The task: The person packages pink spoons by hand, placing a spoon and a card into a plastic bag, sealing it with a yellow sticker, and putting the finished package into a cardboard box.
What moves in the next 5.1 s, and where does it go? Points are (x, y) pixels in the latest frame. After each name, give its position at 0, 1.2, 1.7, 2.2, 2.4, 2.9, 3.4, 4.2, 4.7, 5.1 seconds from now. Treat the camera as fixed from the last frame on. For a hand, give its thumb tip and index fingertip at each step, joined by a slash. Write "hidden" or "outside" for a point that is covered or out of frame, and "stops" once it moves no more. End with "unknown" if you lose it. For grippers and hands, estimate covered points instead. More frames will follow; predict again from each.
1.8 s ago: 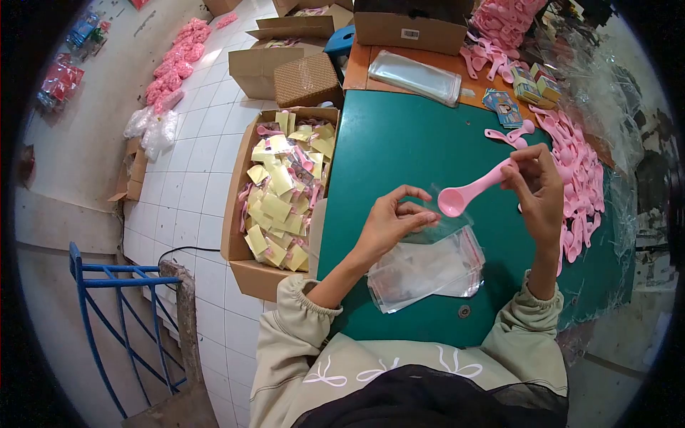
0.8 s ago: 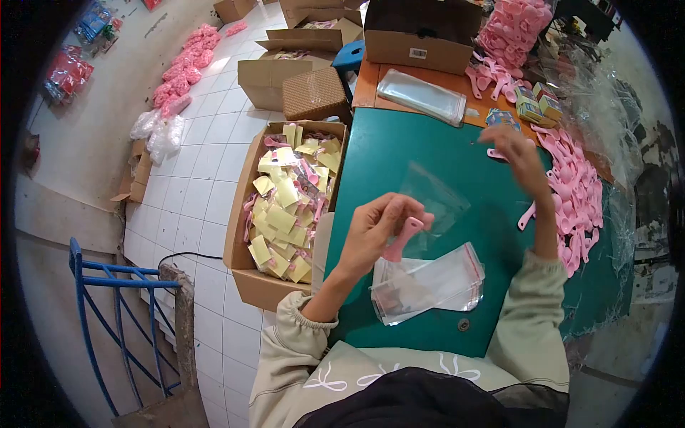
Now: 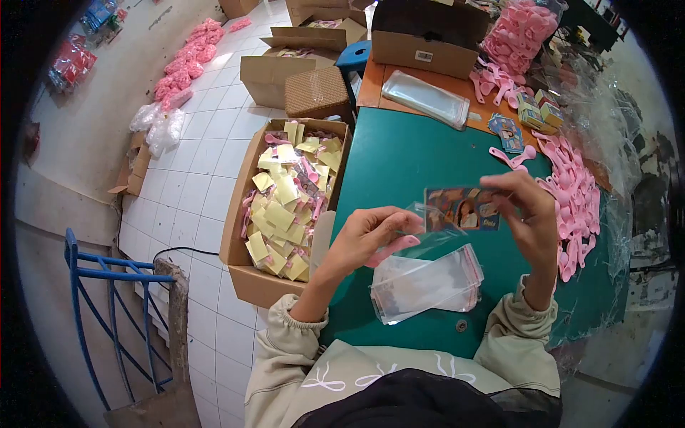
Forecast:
pink plastic spoon: (392, 249) (425, 237) (435, 215) (407, 228) (403, 229) (406, 231) (408, 233) (418, 239) (428, 241) (426, 239)
clear plastic bag: (420, 233) (436, 227) (440, 209) (399, 208) (396, 209) (400, 214) (397, 214) (407, 220) stops
picture card with yellow back: (461, 210) (431, 220) (432, 203) (400, 196) (399, 196) (400, 202) (398, 201) (405, 209) stops
left hand: (403, 217)/(416, 223) (400, 233)/(392, 198) (392, 220)/(375, 188) (382, 239)/(372, 212) (373, 248)/(369, 217) (388, 255)/(377, 214) (378, 244)/(373, 203) (388, 255)/(405, 258) (397, 261)/(394, 252) (401, 253)/(394, 247)
right hand: (498, 199)/(488, 181) (454, 219)/(464, 215) (457, 210)/(461, 202) (421, 256)/(420, 242) (412, 258)/(413, 246) (399, 271)/(402, 261) (409, 280)/(413, 272) (426, 258)/(429, 238) (436, 250)/(441, 243) (433, 241)/(434, 244)

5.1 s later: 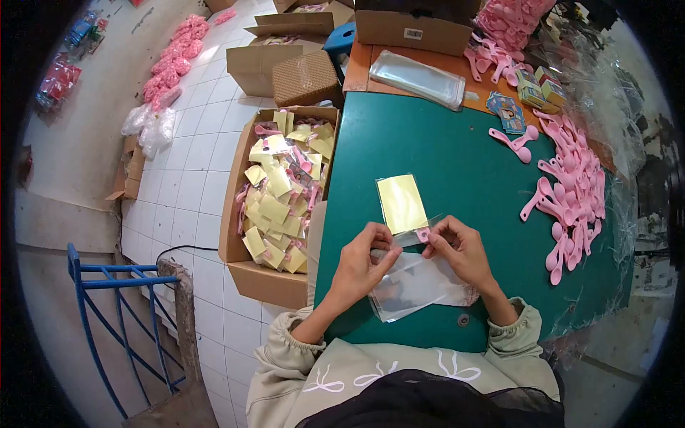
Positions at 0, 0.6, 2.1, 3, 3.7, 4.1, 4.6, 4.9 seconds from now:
pink plastic spoon: (511, 143) (511, 143) (516, 154) (484, 239) (476, 222) (478, 202) (454, 211) (449, 212)
clear plastic bag: hidden hidden (428, 278) (427, 262) (433, 254) (444, 237) (442, 226) (437, 221)
left hand: (396, 249)/(389, 243) (392, 243)/(382, 230) (445, 269)/(442, 251) (431, 247)/(428, 241) (429, 269)/(431, 260) (434, 239)/(427, 220) (430, 224)/(430, 206) (421, 219)/(432, 224)
right hand: (430, 236)/(431, 238) (429, 228)/(440, 228) (530, 134)/(525, 126) (492, 220)/(496, 210) (484, 205)/(490, 194) (498, 179)/(506, 166) (474, 187)/(487, 174) (468, 187)/(483, 175)

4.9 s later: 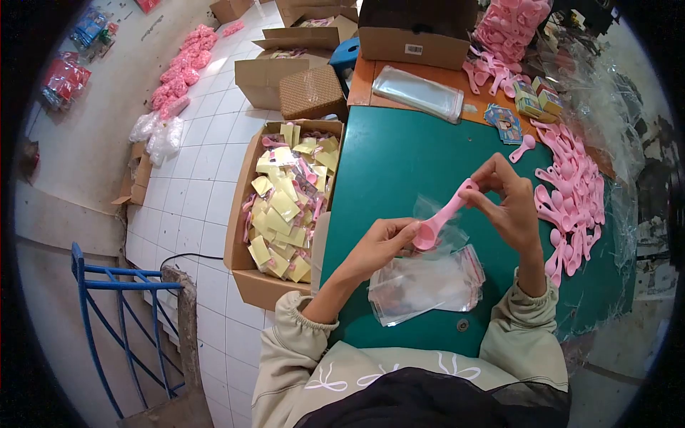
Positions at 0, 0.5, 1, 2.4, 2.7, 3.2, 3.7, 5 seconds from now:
pink plastic spoon: (444, 216) (406, 217) (391, 239) (409, 275) (393, 263) (401, 258) (416, 239) (410, 264)
clear plastic bag: (435, 227) (417, 220) (418, 220) (422, 267) (410, 250) (413, 247) (424, 233) (393, 245)
picture card with yellow back: hidden hidden (509, 127) (432, 257) (402, 245) (407, 240) (418, 226) (393, 233)
left hand: (419, 225)/(430, 230) (397, 209)/(415, 208) (382, 201)/(408, 200) (422, 259)/(411, 209) (381, 265)/(374, 211) (375, 261)/(371, 216) (379, 243)/(360, 203) (389, 280)/(384, 246)
right hand: (461, 193)/(476, 181) (450, 237)/(433, 179) (509, 133)/(520, 124) (422, 265)/(426, 252) (423, 245)/(446, 236) (432, 243)/(438, 236) (442, 237)/(451, 231) (394, 312)/(396, 302)

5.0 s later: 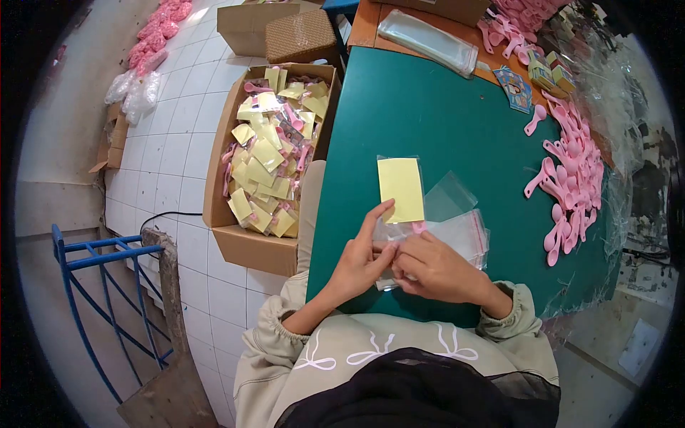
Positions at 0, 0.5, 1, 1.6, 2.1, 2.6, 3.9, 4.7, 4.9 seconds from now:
pink plastic spoon: (418, 227) (414, 228) (419, 231) (417, 237) (417, 239) (414, 243) hidden hidden hidden
picture card with yellow back: (400, 189) (397, 191) (399, 194) (397, 197) (396, 201) (394, 203) hidden hidden hidden
pink plastic spoon: (535, 119) (535, 119) (535, 119) (535, 119) (535, 119) (535, 119) (536, 119) (488, 154) (497, 157)
clear plastic bag: (444, 205) (444, 205) (444, 205) (444, 205) (444, 205) (444, 205) (450, 200) (457, 193) (454, 201)
left hand: (394, 244)/(388, 203) (390, 253)/(401, 239) (384, 253)/(399, 240) (389, 248)/(382, 242) (388, 240)/(377, 230) (384, 241)/(374, 232) (445, 205)/(438, 183) (451, 193)/(445, 180) (451, 197)/(446, 179)
right hand: (399, 280)/(403, 270) (589, 170)/(587, 162) (421, 249)/(423, 232) (423, 241)/(425, 238) (424, 230)/(428, 230) (420, 235)/(417, 210) (529, 128)/(541, 123) (525, 137)/(522, 131) (536, 133)/(532, 128)

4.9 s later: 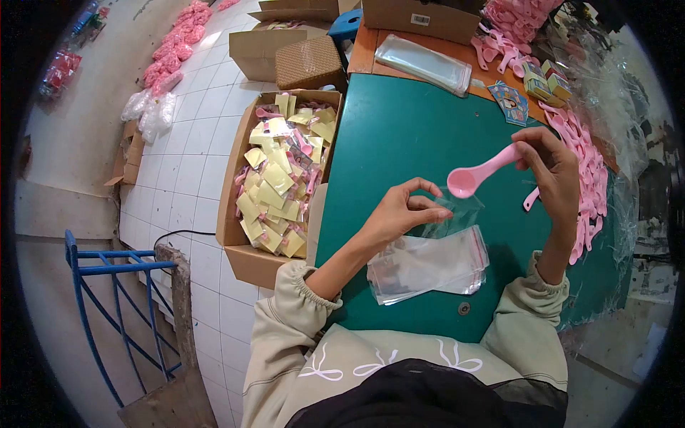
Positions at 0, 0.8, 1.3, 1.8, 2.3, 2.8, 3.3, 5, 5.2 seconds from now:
pink plastic spoon: (484, 170) (456, 197) (416, 202) (408, 201) (419, 209) (428, 215) (438, 194) (420, 209) (422, 206)
clear plastic bag: (449, 217) (461, 203) (439, 176) (437, 179) (439, 208) (437, 203) (453, 189) (409, 191) (410, 189)
picture card with yellow back: hidden hidden hidden (511, 93) (463, 200) (432, 195) (440, 179) (410, 173) (409, 171)
left hand: (443, 212)/(438, 196) (445, 197)/(450, 185) (413, 166)/(439, 174) (411, 169)/(431, 172) (429, 197)/(441, 193) (406, 211)/(402, 165) (397, 187)/(382, 148) (399, 218)/(412, 205) (402, 214)/(414, 203)
right hand: (521, 143)/(517, 138) (482, 162)/(487, 157) (506, 101)/(494, 105) (533, 100)/(533, 88) (481, 189)/(472, 171) (452, 196)/(464, 187) (470, 180)/(472, 176) (595, 159)/(596, 158) (522, 185)/(527, 154)

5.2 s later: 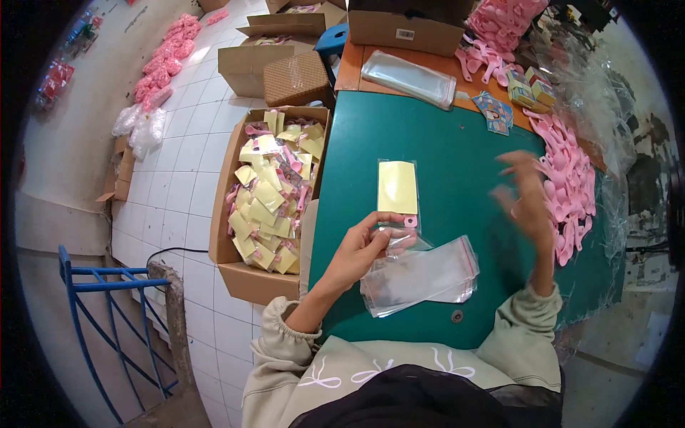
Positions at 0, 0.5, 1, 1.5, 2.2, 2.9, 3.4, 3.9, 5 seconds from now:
pink plastic spoon: (525, 195) (525, 195) (525, 195) (525, 195) (510, 195) (481, 199) (475, 225) (477, 228) (482, 177)
clear plastic bag: hidden hidden hidden hidden (418, 275) (418, 271) (411, 260) (421, 226) (433, 220)
left hand: (391, 230)/(403, 218) (392, 246)/(394, 237) (394, 239)/(385, 232) (393, 238)/(386, 219) (258, 228)/(246, 212) (439, 246)/(433, 237) (433, 223)/(429, 217) (427, 200)/(424, 202) (424, 200)/(423, 193)
right hand: (508, 193)/(512, 164) (427, 239)/(431, 229) (425, 226)/(428, 224) (423, 226)/(422, 206) (515, 200)/(510, 186) (496, 175)/(499, 163) (481, 202)/(485, 189) (480, 203)/(483, 190) (505, 165)/(512, 154)

